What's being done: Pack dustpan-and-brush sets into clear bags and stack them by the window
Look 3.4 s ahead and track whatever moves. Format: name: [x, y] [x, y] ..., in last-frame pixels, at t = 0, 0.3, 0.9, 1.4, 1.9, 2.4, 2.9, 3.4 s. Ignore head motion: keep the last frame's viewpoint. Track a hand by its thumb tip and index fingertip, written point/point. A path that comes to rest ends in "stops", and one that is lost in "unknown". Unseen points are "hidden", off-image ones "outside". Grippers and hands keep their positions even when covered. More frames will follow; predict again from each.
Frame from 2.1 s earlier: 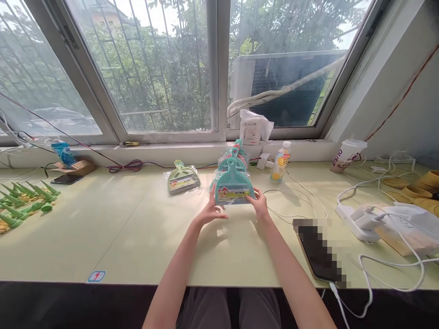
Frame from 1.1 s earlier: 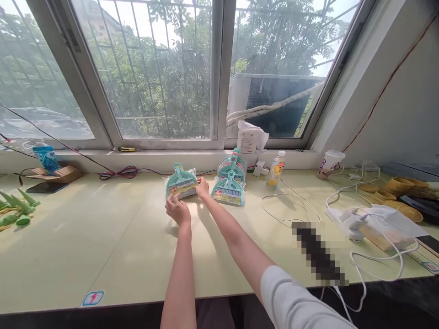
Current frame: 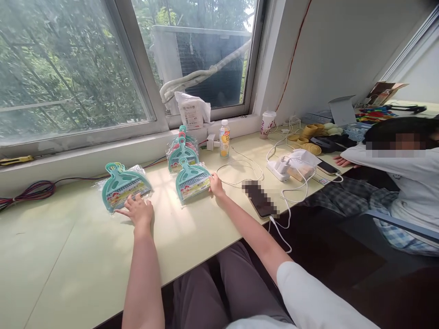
teal dustpan: [193, 181] [181, 181] [174, 182] [173, 184] [182, 183] [194, 169] [180, 185] [183, 194]
small teal brush: [193, 180] [181, 180] [173, 182] [173, 183] [180, 183] [194, 168] [180, 185] [184, 195]
colourful paper label: [195, 189] [185, 192] [182, 191] [183, 190] [191, 186] [203, 175] [191, 189] [225, 170]
clear plastic bag: [193, 183] [181, 183] [175, 184] [174, 186] [180, 184] [112, 195] [128, 214] [128, 214]
left hand: [147, 200]/[141, 194] [151, 187]/[155, 185] [166, 186]/[162, 183] [163, 186]/[159, 184] [164, 189]/[169, 187] [109, 213]/[99, 209] [172, 187]/[170, 185] [170, 188]/[172, 189]
right hand: [210, 176]/[207, 177] [199, 176]/[198, 178] [185, 191]/[189, 195] [188, 186]/[191, 195] [192, 184]/[196, 178] [204, 173]/[207, 171] [191, 185]/[194, 181] [221, 164]/[215, 177]

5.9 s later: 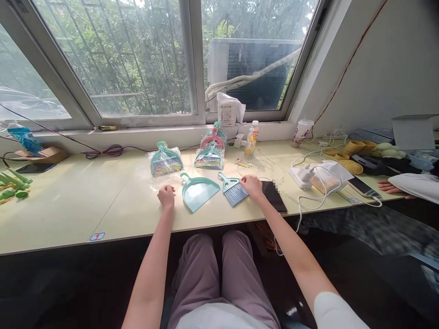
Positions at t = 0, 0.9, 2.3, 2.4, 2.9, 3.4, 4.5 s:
teal dustpan: [199, 192] [201, 193] [206, 184] [206, 183] [196, 169] [187, 167] [199, 169]
small teal brush: [233, 191] [231, 187] [205, 185] [205, 183] [198, 171] [189, 168] [201, 171]
colourful paper label: [246, 164] [246, 164] [246, 164] [246, 164] [246, 164] [237, 168] [210, 165]
left hand: [169, 187]/[174, 189] [186, 188]/[183, 196] [189, 176]/[188, 167] [194, 174]/[195, 169] [191, 170]/[191, 168] [184, 170]/[184, 165] [197, 172]/[198, 169]
right hand: [240, 181]/[241, 183] [224, 179]/[226, 179] [200, 177]/[202, 176] [200, 172]/[202, 172] [232, 166]/[236, 159] [228, 170]/[229, 167] [212, 168]/[209, 160]

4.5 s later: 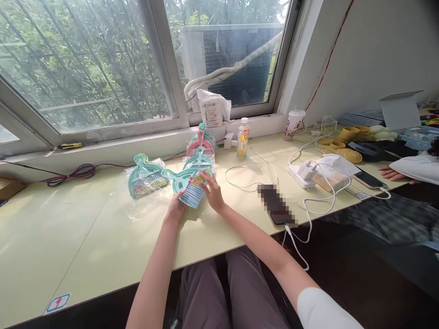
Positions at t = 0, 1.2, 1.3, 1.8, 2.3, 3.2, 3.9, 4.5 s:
teal dustpan: [188, 185] [188, 185] [188, 186] [191, 185] [192, 188] [199, 187] [198, 178] [196, 179]
small teal brush: [190, 187] [188, 185] [188, 185] [191, 184] [192, 187] [199, 186] [198, 178] [196, 179]
colourful paper label: [200, 179] [196, 189] [196, 190] [198, 190] [199, 191] [206, 187] [204, 183] [203, 184]
clear plastic bag: [144, 203] [144, 203] [144, 203] [147, 202] [147, 198] [150, 190] [170, 171] [187, 173]
left hand: [185, 189]/[186, 185] [187, 193]/[185, 184] [187, 191]/[186, 185] [167, 199]/[167, 194] [166, 201]/[168, 192] [155, 203]/[150, 185] [175, 189]/[162, 181] [186, 191]/[182, 181]
right hand: [202, 184]/[197, 174] [197, 186]/[197, 183] [196, 188]/[196, 187] [198, 189]/[198, 188] [198, 191]/[198, 189] [207, 189]/[206, 187] [203, 185]/[205, 183] [201, 186]/[203, 183]

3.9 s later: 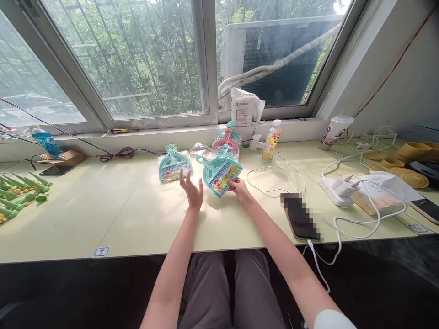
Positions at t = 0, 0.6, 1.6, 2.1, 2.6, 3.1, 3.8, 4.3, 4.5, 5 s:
clear plastic bag: [197, 162] [212, 166] [216, 171] [218, 170] [223, 172] [219, 172] stops
left hand: [199, 179]/[189, 170] [209, 182]/[206, 173] [213, 183]/[214, 178] [216, 185]/[208, 175] [220, 187]/[211, 173] [217, 186]/[208, 173] [216, 184]/[210, 174] [213, 185]/[209, 175] [214, 184]/[208, 174] [217, 186]/[212, 176]
right hand: [225, 180]/[226, 179] [224, 180]/[225, 178] [223, 180]/[224, 179] [222, 179]/[224, 178] [234, 174]/[235, 175] [224, 179]/[227, 177] stops

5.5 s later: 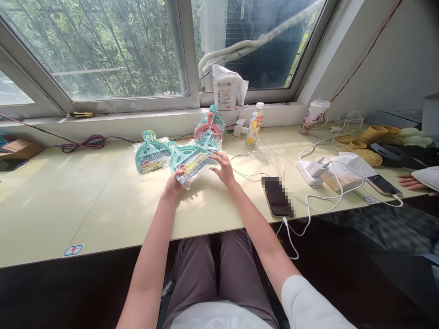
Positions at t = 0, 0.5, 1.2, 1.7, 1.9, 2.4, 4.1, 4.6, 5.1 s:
teal dustpan: [191, 162] [198, 164] [199, 159] [192, 161] [182, 169] [150, 160] [152, 147] [153, 149] [147, 145]
small teal brush: [192, 162] [198, 164] [199, 161] [193, 163] [183, 170] [150, 161] [153, 148] [153, 150] [147, 146]
colourful paper label: [196, 168] [202, 172] [200, 168] [194, 171] [186, 178] [154, 168] [155, 157] [155, 157] [150, 155]
clear plastic bag: [193, 164] [199, 167] [199, 161] [193, 163] [183, 170] [151, 162] [153, 149] [153, 151] [148, 147]
left hand: [184, 173]/[185, 168] [194, 177]/[194, 168] [185, 172]/[185, 168] [146, 181]/[144, 173] [141, 174]/[144, 173] [132, 170]/[136, 169] [144, 162]/[139, 154] unknown
right hand: [211, 167]/[209, 160] [211, 166]/[213, 161] [210, 168]/[216, 165] [204, 173]/[211, 168] [196, 175]/[202, 171] [169, 166]/[170, 162] [171, 156]/[170, 146] [168, 155]/[171, 147] [164, 153]/[165, 142]

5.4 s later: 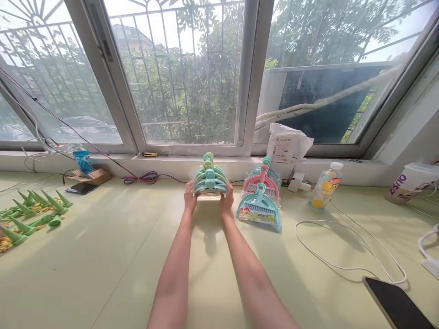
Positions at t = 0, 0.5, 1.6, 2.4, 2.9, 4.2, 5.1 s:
teal dustpan: [210, 184] [212, 177] [213, 177] [217, 181] [217, 181] [222, 175] [231, 181]
small teal brush: [210, 185] [212, 179] [213, 178] [217, 182] [217, 182] [222, 176] [230, 182]
colourful paper label: [206, 194] [212, 185] [212, 186] [216, 190] [216, 190] [226, 185] hidden
clear plastic bag: [210, 186] [212, 179] [213, 178] [217, 183] [217, 183] [221, 177] [230, 182]
bagged teal dustpan-and-brush set: [259, 208] [259, 208] [259, 208] [259, 208] [260, 208] [259, 209] [248, 211]
left hand: [200, 191]/[194, 182] [205, 181]/[196, 174] [199, 184]/[197, 182] [205, 217]/[207, 212] [224, 213]/[223, 206] [223, 188]/[222, 181] [242, 216]/[240, 213]
right hand: [222, 192]/[225, 182] [223, 185]/[230, 176] [228, 181]/[228, 181] [272, 204]/[275, 199] [278, 224]/[280, 214] [279, 221]/[280, 211] [261, 229]/[260, 234]

